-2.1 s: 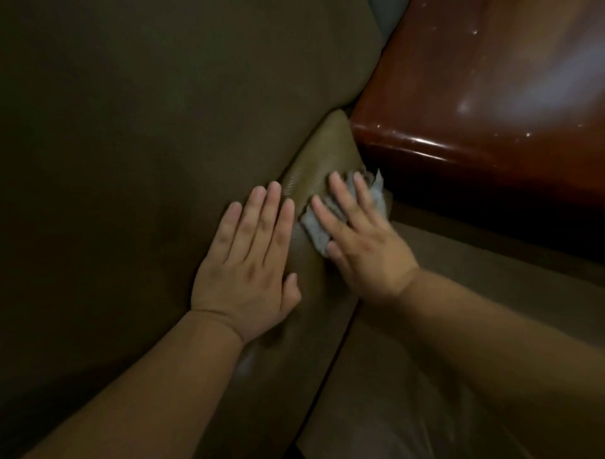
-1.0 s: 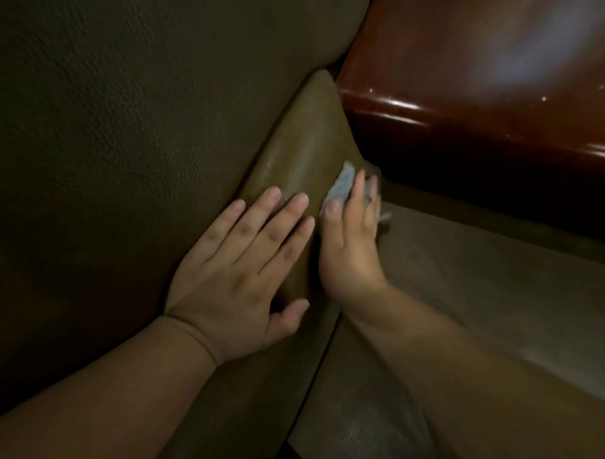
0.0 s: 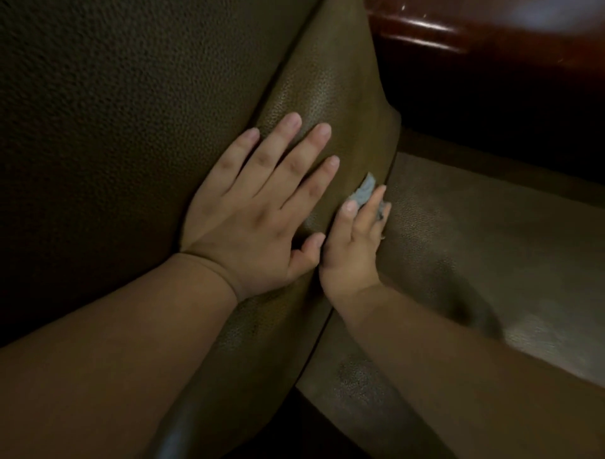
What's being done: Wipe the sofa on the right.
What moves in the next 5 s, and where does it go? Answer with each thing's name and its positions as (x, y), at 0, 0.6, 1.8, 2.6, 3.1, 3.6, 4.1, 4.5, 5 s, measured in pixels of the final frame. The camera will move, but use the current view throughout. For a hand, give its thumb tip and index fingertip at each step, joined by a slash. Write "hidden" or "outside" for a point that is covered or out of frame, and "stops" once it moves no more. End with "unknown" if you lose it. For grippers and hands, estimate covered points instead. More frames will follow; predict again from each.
small grey cleaning cloth: (367, 197) (367, 165) (361, 122) (353, 20) (382, 148) (452, 290) outside hidden hidden
left hand: (314, 219)/(320, 145) (310, 221)/(320, 146) (308, 218)/(311, 134) (306, 216)/(300, 120) (308, 213)/(302, 122) (334, 230)/(312, 134) outside unknown
right hand: (348, 198)/(377, 176) (343, 177)/(364, 143) (333, 141)/(361, 94) (330, 41)/outside (362, 152)/(387, 131) (448, 250)/(444, 251) outside unknown

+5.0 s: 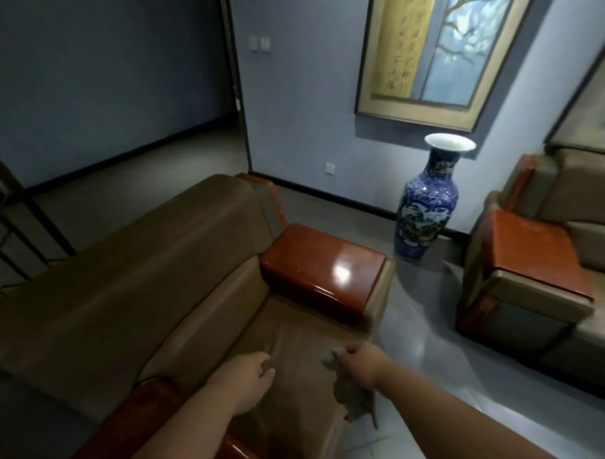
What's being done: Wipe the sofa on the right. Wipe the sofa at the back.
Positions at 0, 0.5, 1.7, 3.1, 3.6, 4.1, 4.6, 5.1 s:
small grey cleaning cloth: (350, 388) outside outside outside outside (604, 320) (592, 310) (593, 323)
left hand: (274, 367)/(271, 352) (403, 398)/(390, 379) outside/(597, 306) outside (601, 279)/(591, 276) (587, 290)/(581, 277) stops
right hand: (333, 350)/(336, 363) (487, 406)/(501, 427) outside outside outside outside/(603, 315) (593, 320)/(586, 308) (599, 331)/(583, 324)

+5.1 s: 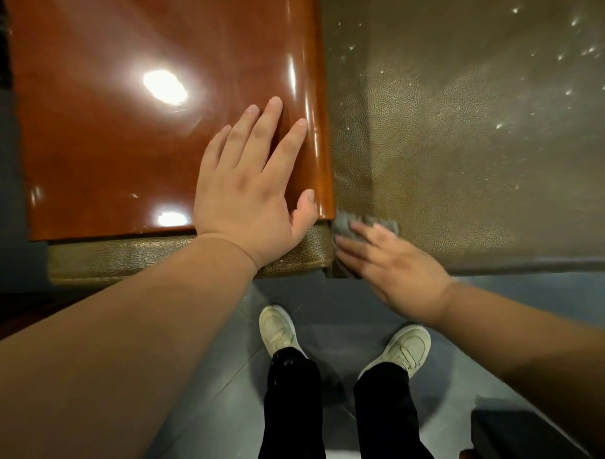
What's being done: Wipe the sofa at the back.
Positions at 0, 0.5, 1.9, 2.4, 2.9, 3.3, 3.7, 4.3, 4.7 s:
small grey cleaning cloth: (359, 238) (360, 248) (366, 100) (377, 100) (381, 98) (394, 34) (341, 42) (340, 66) (348, 45)
left hand: (302, 186)/(291, 118) (302, 185)/(291, 118) (302, 187)/(290, 122) (305, 191)/(292, 122) (307, 174)/(291, 121) (304, 50)/outside (303, 53)/outside (305, 54)/outside (303, 55)/outside
right hand: (364, 273)/(339, 253) (372, 278)/(345, 255) (366, 135)/(360, 98) (356, 136)/(371, 90) (346, 144)/(359, 107) (373, 64)/(382, 33) (330, 71)/(325, 44) (337, 100)/(324, 71) (340, 84)/(330, 53)

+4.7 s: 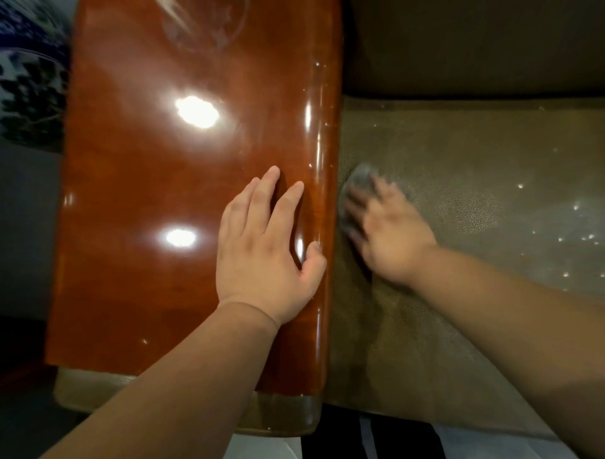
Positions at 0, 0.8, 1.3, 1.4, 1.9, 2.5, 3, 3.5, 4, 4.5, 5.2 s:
small grey cleaning cloth: (361, 194) (395, 141) (376, 121) (358, 150) (477, 120) (358, 173) (356, 202) (388, 185) (467, 189) (511, 223) (475, 216)
left hand: (314, 240)/(293, 184) (314, 204)/(297, 155) (331, 103)/(302, 49) (331, 106)/(302, 50) (328, 106)/(300, 50) (330, 108)/(302, 50) (332, 106)/(303, 50) (329, 101)/(302, 47) (333, 103)/(315, 57) (414, 259)/(404, 216) (419, 215)/(417, 175)
right hand: (349, 229)/(344, 194) (375, 162)/(381, 132) (358, 147)/(356, 117) (344, 187)/(331, 156) (453, 131)/(470, 118) (350, 192)/(340, 166) (361, 226)/(344, 200) (392, 212)/(381, 184) (463, 213)/(458, 185) (495, 245)/(499, 214) (478, 242)/(465, 206)

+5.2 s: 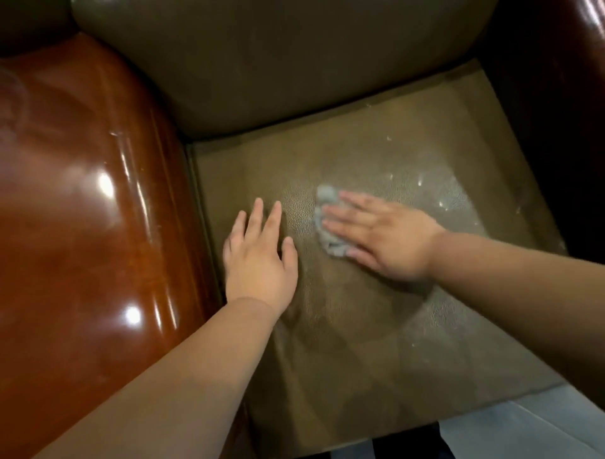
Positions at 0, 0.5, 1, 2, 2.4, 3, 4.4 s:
small grey cleaning cloth: (335, 221) (393, 111) (404, 98) (417, 106) (426, 93) (463, 79) (465, 116)
left hand: (286, 236)/(273, 199) (286, 153)/(265, 135) (289, 159)/(266, 138) (348, 133)/(322, 116) (349, 139)/(322, 119) (349, 139)/(321, 116) (356, 135)/(331, 114)
right hand: (343, 244)/(325, 213) (385, 128)/(387, 105) (383, 107)/(391, 95) (399, 125)/(399, 101) (404, 109)/(412, 85) (432, 86)/(457, 73) (439, 126)/(453, 107)

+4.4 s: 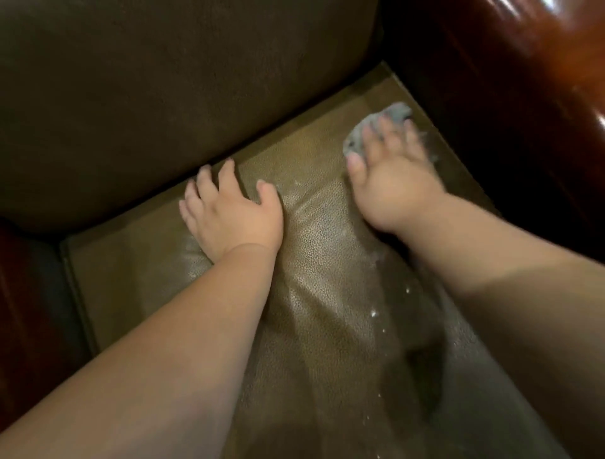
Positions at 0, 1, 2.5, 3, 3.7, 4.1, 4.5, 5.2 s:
small grey cleaning cloth: (380, 134) (329, 349) (465, 356) (557, 355) outside outside outside outside
left hand: (257, 185)/(226, 164) (296, 274)/(276, 224) (390, 311)/(378, 255) (393, 311)/(380, 253) (349, 380)/(366, 318) (340, 400)/(353, 334) (346, 402)/(351, 333) (468, 373)/(481, 312)
right hand: (352, 154)/(366, 125) (313, 395)/(307, 334) (448, 402)/(452, 342) (510, 359)/(539, 323) outside outside outside (570, 438)/outside

